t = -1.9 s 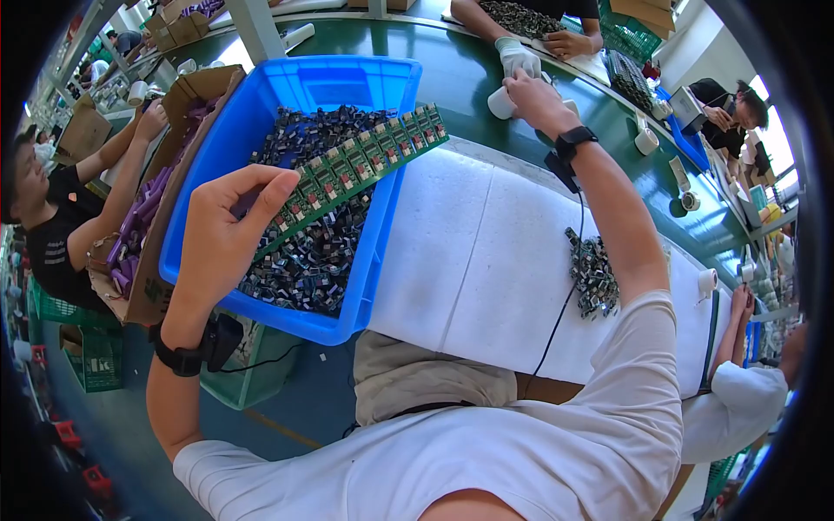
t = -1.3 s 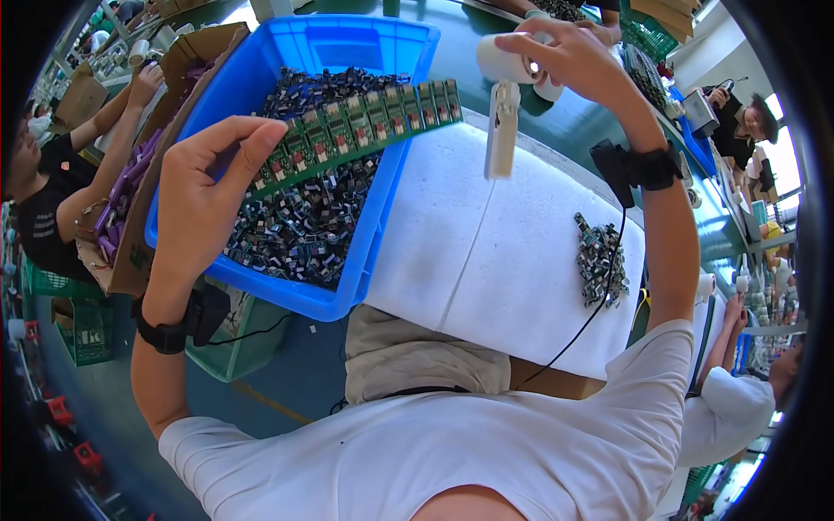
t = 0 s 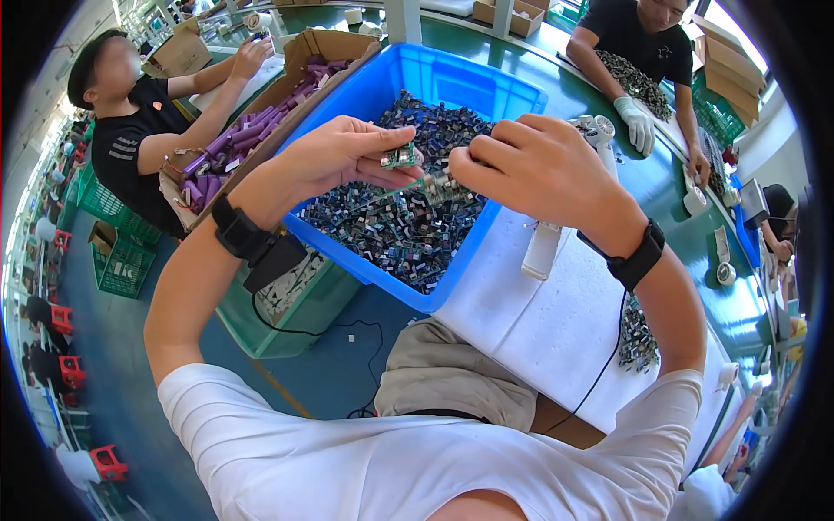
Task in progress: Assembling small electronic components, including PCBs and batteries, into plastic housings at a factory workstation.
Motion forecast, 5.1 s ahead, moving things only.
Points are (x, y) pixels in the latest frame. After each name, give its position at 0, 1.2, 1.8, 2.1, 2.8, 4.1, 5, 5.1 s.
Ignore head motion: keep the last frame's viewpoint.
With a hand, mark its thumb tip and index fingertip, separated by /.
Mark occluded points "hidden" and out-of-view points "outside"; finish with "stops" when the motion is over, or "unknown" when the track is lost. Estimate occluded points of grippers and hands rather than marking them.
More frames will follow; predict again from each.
green circuit board panel strip: (424, 176) (408, 170) (403, 176) (423, 155) (402, 170) (383, 197) (431, 151) (371, 151)
stack of small green circuit boards: hidden hidden hidden hidden hidden (474, 162) (498, 138) (484, 139)
left hand: (406, 129)/(420, 149) (400, 136)/(402, 139) (399, 137)/(404, 144) (462, 162)/(461, 143) (397, 140)/(390, 154) (453, 171)/(447, 174) (439, 163)/(424, 140) (438, 172)/(425, 157)
right hand: (468, 173)/(465, 156) (457, 179)/(466, 149) (461, 173)/(462, 150) (440, 172)/(445, 134) (462, 171)/(465, 157) (480, 186)/(476, 156) (490, 158)/(485, 133) (483, 158)/(478, 133)

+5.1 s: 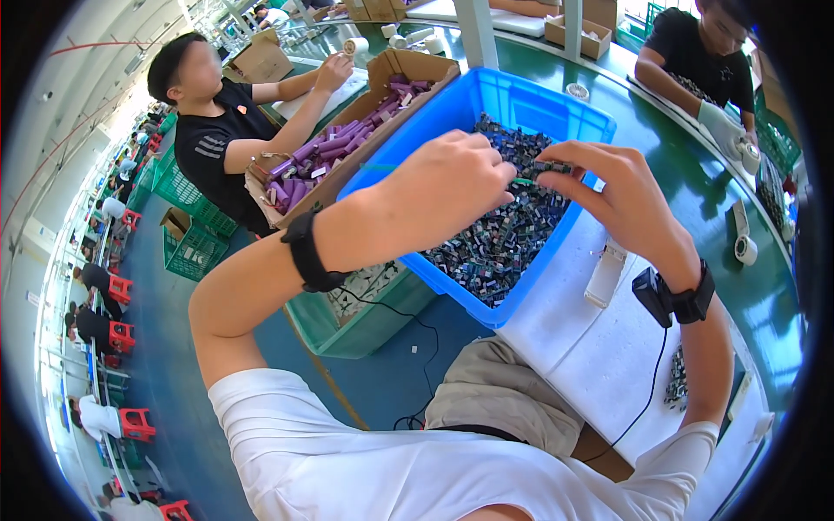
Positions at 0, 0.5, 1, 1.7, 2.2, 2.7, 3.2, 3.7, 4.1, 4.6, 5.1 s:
green circuit board panel strip: (450, 175) (437, 182) (408, 187) hidden hidden hidden hidden hidden hidden hidden hidden
stack of small green circuit boards: (551, 168) (546, 185) (531, 164) hidden hidden hidden hidden hidden hidden hidden hidden
cream handheld fan housing: (743, 234) (743, 234) (743, 234) (743, 234) (743, 234) (714, 199) (778, 295) (717, 396) (675, 364) (645, 356) (631, 384)
small green circuit board: hidden hidden hidden hidden hidden hidden hidden (672, 322) (616, 319) (576, 350) (587, 354)
left hand: (509, 198)/(498, 183) (474, 207)/(488, 189) (455, 210)/(467, 179) (350, 283)/(347, 273) (420, 377)/(439, 372) (595, 360)/(609, 341) (684, 335)/(696, 323) (670, 321)/(671, 311) (612, 321)/(614, 314) (575, 349)/(577, 338) (559, 406)/(572, 405)
right hand: (550, 187)/(546, 162) (546, 173)/(543, 191) (532, 148)/(517, 167) (692, 170)/(687, 142) (735, 239)/(733, 229) (706, 215)/(723, 216) unknown

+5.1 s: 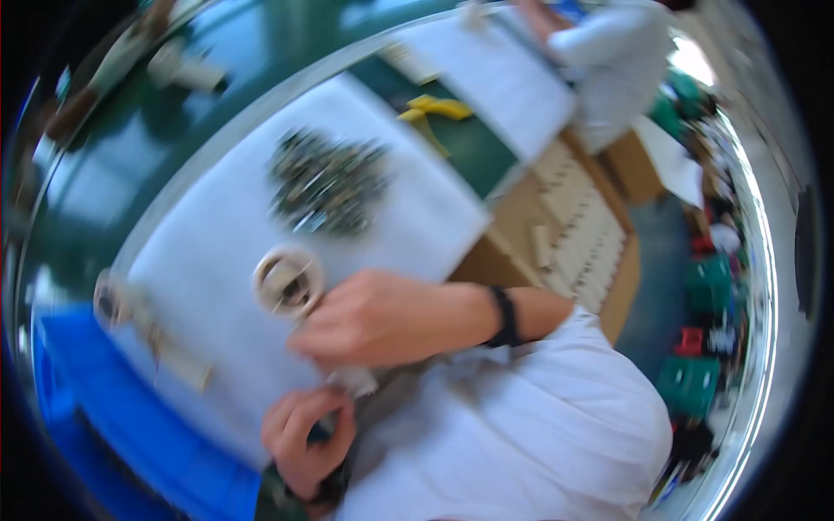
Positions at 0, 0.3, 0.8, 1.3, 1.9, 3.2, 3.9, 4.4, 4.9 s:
cream handheld fan housing: (313, 319) (323, 313) (306, 325) (308, 323) (310, 321) (321, 318) (335, 323) (319, 323) (310, 326)
small green circuit board: (273, 376) (275, 372) (278, 364) (291, 357) (299, 362) (309, 351) (326, 364) (309, 361) (284, 363)
left hand: (343, 405)/(339, 399) (354, 403)/(345, 397) (297, 379)/(272, 363) (294, 364)/(273, 341) (302, 362)/(284, 349) (308, 364)/(286, 341) (321, 383)/(308, 355) (307, 375)/(292, 355) (285, 375)/(272, 354)
right hand: (330, 359)/(319, 347) (348, 351)/(309, 354) (314, 338)/(293, 331) (317, 333)/(295, 336) (320, 336)/(298, 336) (326, 336)/(317, 334) (350, 352)/(336, 339) (333, 351)/(321, 336) outside

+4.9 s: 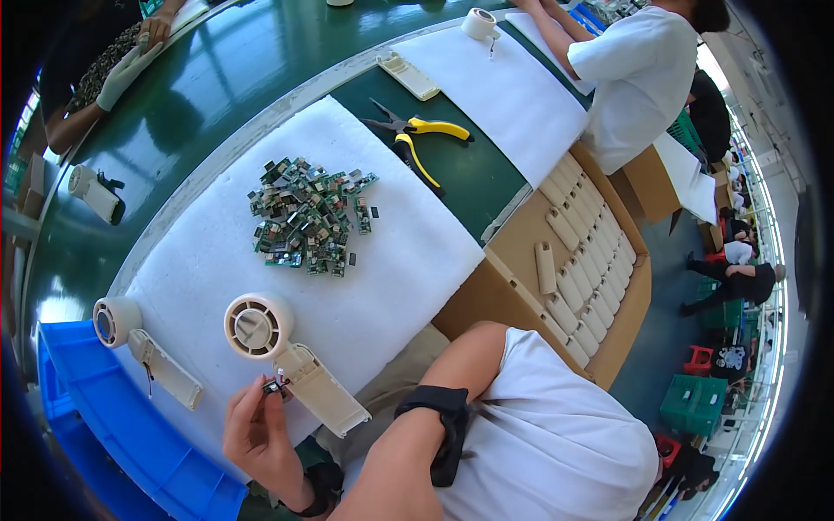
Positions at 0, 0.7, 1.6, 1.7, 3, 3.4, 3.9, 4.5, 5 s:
cream handheld fan housing: (292, 361) (292, 361) (292, 361) (292, 361) (292, 361) (292, 361) (292, 361) (292, 361) (235, 373)
small green circuit board: (272, 387) (272, 391) (241, 413) (242, 413) (242, 415) (247, 417) (241, 422) (227, 418) (196, 436)
left hand: (272, 398)/(261, 379) (277, 399)/(262, 380) (298, 390)/(282, 367) (300, 390)/(285, 367) (299, 391)/(285, 370) (299, 391)/(286, 374) (301, 394)/(280, 384) (297, 397)/(277, 389) (281, 401)/(241, 403)
right hand: outside outside (330, 366)/(310, 353) (329, 368)/(309, 356) (325, 362)/(320, 357) (323, 363)/(309, 361) (315, 379)/(296, 378) (312, 380)/(289, 378) (250, 297)/(197, 280)

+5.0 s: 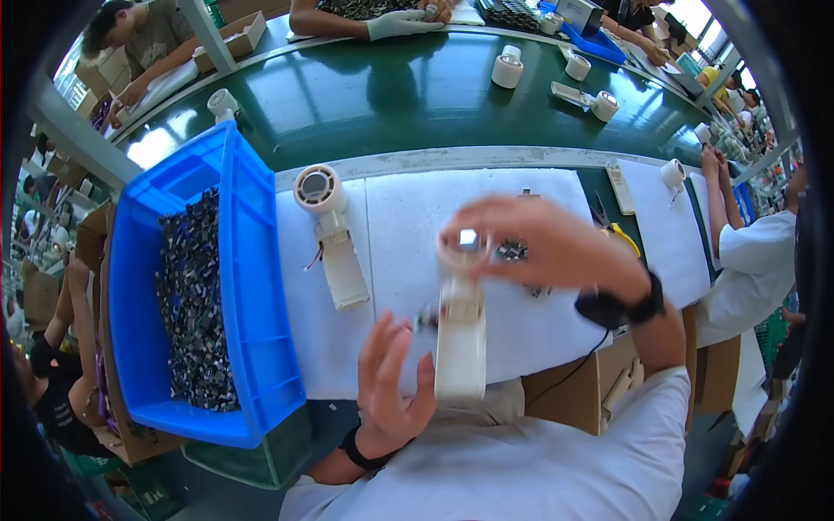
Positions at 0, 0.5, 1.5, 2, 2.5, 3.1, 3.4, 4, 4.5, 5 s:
cream handheld fan housing: (461, 302) (443, 125) (443, 125) (443, 125) (443, 125) hidden hidden hidden hidden hidden
cream handheld fan housing: (586, 100) (586, 100) (560, 83) (614, 318) (517, 362) (461, 316) (460, 318) (457, 319) (464, 323) (474, 329)
small green circuit board: (427, 320) (441, 100) (441, 100) (441, 100) hidden hidden hidden hidden hidden hidden
small green circuit board: hidden hidden hidden (505, 232) (498, 206) (417, 347) (434, 377) (419, 330) (437, 336) (448, 351)
left hand: (429, 351)/(411, 330) (454, 346)/(451, 325) (497, 312)/(490, 287) (508, 243)/(503, 216) (490, 230)/(481, 210) (417, 362)/(410, 335) (428, 384)/(430, 360) (420, 348)/(416, 318) (424, 350)/(430, 321) (432, 361)/(445, 338)
right hand: (483, 263)/(454, 222) (504, 109)/(502, 98) (574, 93)/(582, 68) (633, 299)/(631, 252) (539, 338)/(514, 310) (465, 355)/(446, 330) (453, 346)/(441, 331) (454, 339)/(448, 327) (457, 343)/(456, 333) (466, 358)/(469, 345)

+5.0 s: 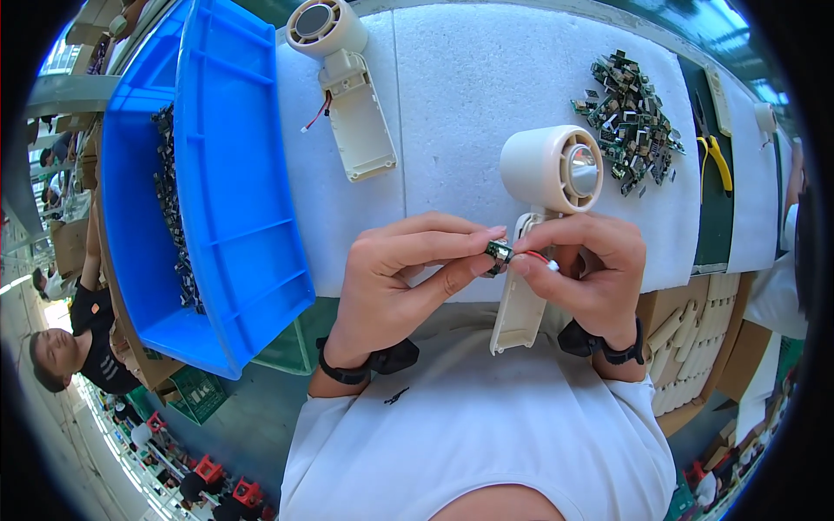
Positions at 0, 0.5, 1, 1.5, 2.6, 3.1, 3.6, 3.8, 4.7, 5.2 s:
cream handheld fan housing: (540, 228) (533, 228) (528, 220) (528, 220) (528, 220) (528, 220) (520, 221) (532, 175) outside outside
small green circuit board: (499, 251) (500, 254) (497, 241) (491, 231) (494, 240) (498, 234) (490, 244) (483, 203) outside outside
small green circuit board: hidden hidden hidden hidden hidden hidden hidden hidden (584, 108) (465, 258)
left hand: (475, 262)/(497, 233) (471, 269)/(497, 245) (475, 258)/(490, 227) (472, 249)/(484, 215) (470, 249)/(485, 227) (473, 252)/(481, 229) (465, 258)/(476, 240) (467, 254)/(463, 230) (486, 252)/(495, 238) (474, 251)/(454, 210)
right hand: (522, 264)/(528, 247) (517, 265)/(524, 246) (522, 263)/(525, 244) (534, 264)/(530, 246) (517, 242)/(511, 234) (505, 245)/(508, 233) (544, 201)/(507, 142) (545, 122)/(487, 72) (597, 122)/(585, 94) (502, 246)/(490, 235)

